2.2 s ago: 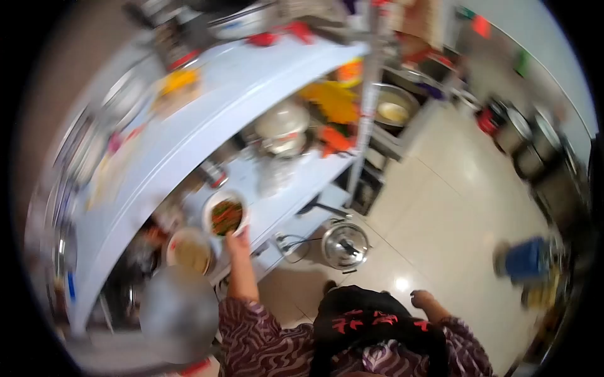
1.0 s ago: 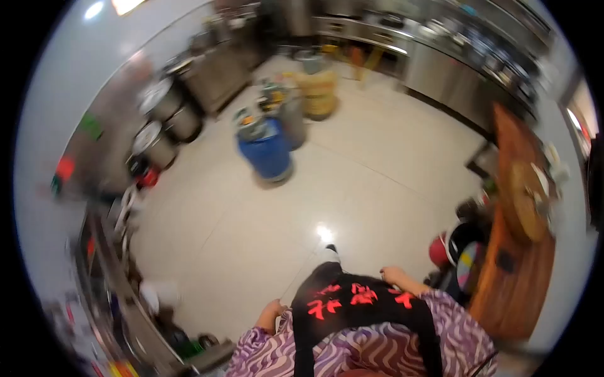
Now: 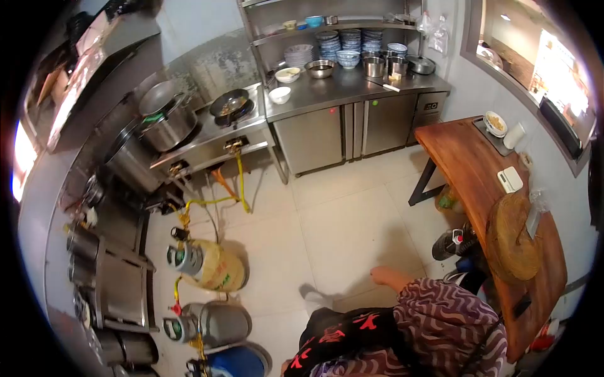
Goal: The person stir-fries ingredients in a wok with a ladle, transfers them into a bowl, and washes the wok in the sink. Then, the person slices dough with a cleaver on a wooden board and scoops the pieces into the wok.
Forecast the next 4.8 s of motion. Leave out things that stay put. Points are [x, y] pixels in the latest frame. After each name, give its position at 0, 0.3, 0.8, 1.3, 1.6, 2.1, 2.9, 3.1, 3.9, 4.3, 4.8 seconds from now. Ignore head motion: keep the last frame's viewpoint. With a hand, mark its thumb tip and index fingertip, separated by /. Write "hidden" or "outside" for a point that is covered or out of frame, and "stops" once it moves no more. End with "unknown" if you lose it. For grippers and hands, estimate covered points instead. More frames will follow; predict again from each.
long metal ladle: hidden hidden [235, 112] [235, 112] [235, 112] [235, 97] [227, 105] [234, 100] [229, 97] [239, 93] [240, 100]
left hand: [297, 354]/[293, 354] [253, 263]/[251, 264] [250, 207]/[250, 210] [219, 175]/[221, 179] [213, 134]/[225, 136] [221, 114]/[226, 115] stops
right hand: [378, 279]/[378, 278] [341, 265]/[341, 263] [296, 181]/[296, 182] [246, 114]/[248, 118] [235, 109]/[235, 114] [240, 94]/[237, 89] [234, 93]/[229, 92] [247, 83]/[239, 83] [238, 87]/[232, 86] [245, 86]/[241, 84] [249, 86]/[245, 86]

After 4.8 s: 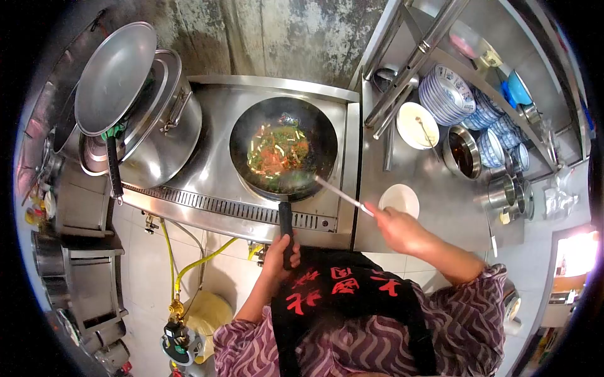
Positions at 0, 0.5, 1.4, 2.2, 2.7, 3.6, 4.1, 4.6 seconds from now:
long metal ladle: [330, 188] [320, 130] [335, 166] [312, 162] [302, 123] [315, 168] [289, 136] [297, 171]
right hand: [383, 226]/[371, 203] [343, 166]/[339, 145] [404, 205]/[385, 186] [365, 216]/[356, 192] [339, 172]/[335, 148] [364, 211]/[350, 190] [323, 185]/[317, 163] [348, 249]/[349, 243]

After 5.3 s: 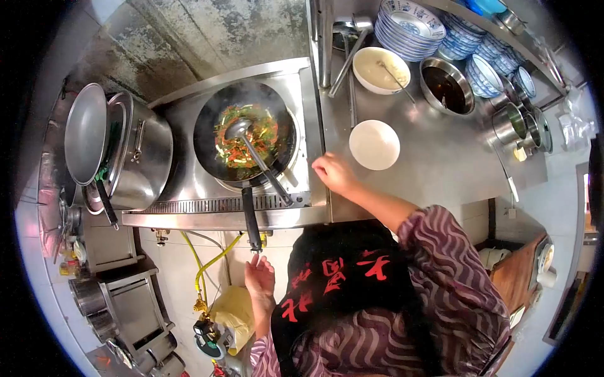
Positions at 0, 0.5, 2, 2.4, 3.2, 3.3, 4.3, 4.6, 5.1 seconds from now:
long metal ladle: [255, 155] [255, 155] [253, 130] [268, 140] [276, 170] [269, 172] [238, 127] [248, 134] [270, 120]
left hand: [244, 260]/[255, 254] [237, 277]/[244, 273] [236, 225]/[244, 229] [234, 224]/[243, 228] [245, 219]/[247, 223] [248, 214]/[250, 218] [240, 229]/[243, 230] [241, 235]/[251, 240] [246, 209]/[246, 213]
right hand: [317, 167]/[317, 167] [303, 153]/[303, 153] [263, 159]/[261, 142] [280, 180]/[282, 160] [309, 200]/[298, 181] [310, 201]/[300, 185] [259, 151]/[249, 134] [285, 160]/[270, 143] [290, 154]/[287, 134]

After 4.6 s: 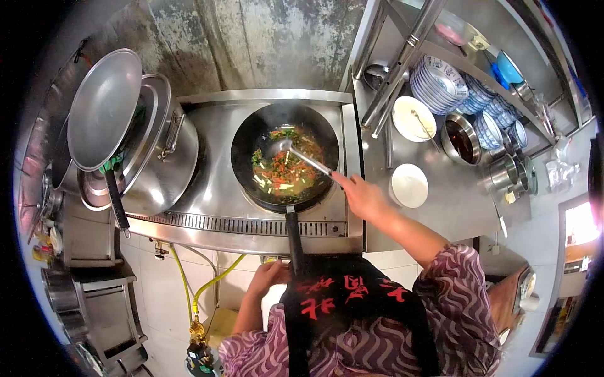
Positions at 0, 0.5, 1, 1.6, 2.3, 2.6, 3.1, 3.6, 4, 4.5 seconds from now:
black wok: [285, 154] [283, 158] [283, 164] [311, 173] [347, 166] [341, 167] [338, 169] [345, 169] [337, 168] [324, 168]
long metal ladle: [304, 158] [328, 149] [313, 209] [359, 210] [447, 209] [459, 206] [449, 198] [379, 198] [377, 164] [392, 174]
left hand: [279, 261]/[286, 266] [298, 235]/[296, 239] [307, 257]/[304, 256] [328, 275]/[325, 274] [357, 271]/[356, 269] [354, 271]/[353, 269] [354, 275]/[351, 274] [359, 279]/[355, 280] [351, 278]/[349, 279] [344, 276]/[341, 275]
right hand: [351, 192]/[338, 173] [354, 187]/[351, 167] [339, 241]/[331, 234] [389, 237]/[383, 233] [470, 250]/[468, 248] [472, 249]/[465, 236] [458, 250]/[464, 229] [419, 242]/[412, 221] [417, 211]/[407, 188] [420, 221]/[417, 199]

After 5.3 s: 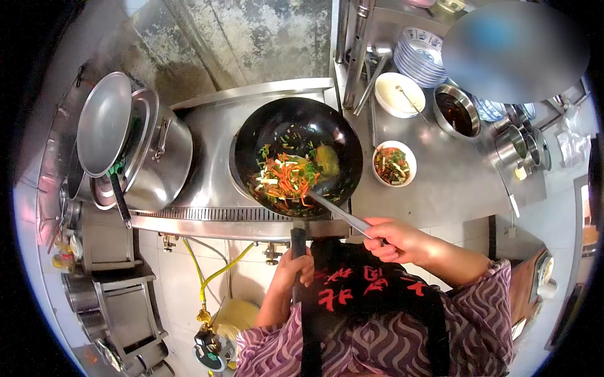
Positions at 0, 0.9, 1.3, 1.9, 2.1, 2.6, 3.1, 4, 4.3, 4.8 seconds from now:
black wok: [298, 158] [318, 151] [321, 150] [316, 146] [317, 145] [315, 146] [345, 130] [368, 125] stops
long metal ladle: [327, 205] [481, 185] [481, 173] [412, 198] [439, 171] [442, 167] [533, 202] [560, 184] [557, 183] [541, 199]
left hand: [309, 257]/[308, 258] [313, 251]/[313, 249] [316, 251]/[314, 250] [316, 255]/[316, 251] [316, 256]/[317, 251] [317, 256]/[317, 252] [337, 243]/[337, 237] [372, 238]/[371, 234] [377, 239]/[374, 236] [379, 239]/[375, 236]
right hand: [367, 235]/[355, 229] [446, 231]/[443, 213] [452, 230]/[457, 208] [411, 224]/[403, 203] [375, 191]/[373, 167] [385, 188]/[376, 163] [426, 215]/[423, 198] [441, 204]/[442, 189] [451, 199]/[454, 183] [463, 220]/[468, 207]

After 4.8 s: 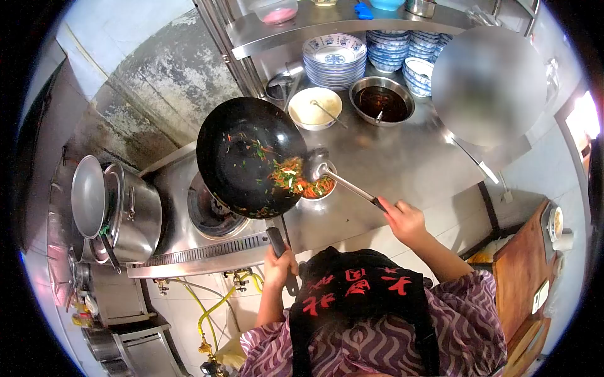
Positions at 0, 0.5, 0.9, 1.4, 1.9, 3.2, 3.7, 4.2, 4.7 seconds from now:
black wok: [252, 158] [251, 160] [253, 160] [246, 162] [243, 166] [397, 230] outside hidden hidden
long metal ladle: [340, 180] [350, 195] [331, 185] [350, 191] [345, 195] hidden outside hidden hidden
left hand: [290, 253]/[288, 251] [292, 254]/[289, 252] [293, 255]/[292, 254] [289, 253]/[287, 251] [286, 258]/[283, 254] [313, 307]/[298, 312] outside outside unknown
right hand: [388, 215]/[382, 200] [396, 221]/[390, 209] [356, 210]/[350, 193] [392, 217]/[387, 202] [375, 215]/[369, 198] [383, 320]/[386, 311] outside outside outside

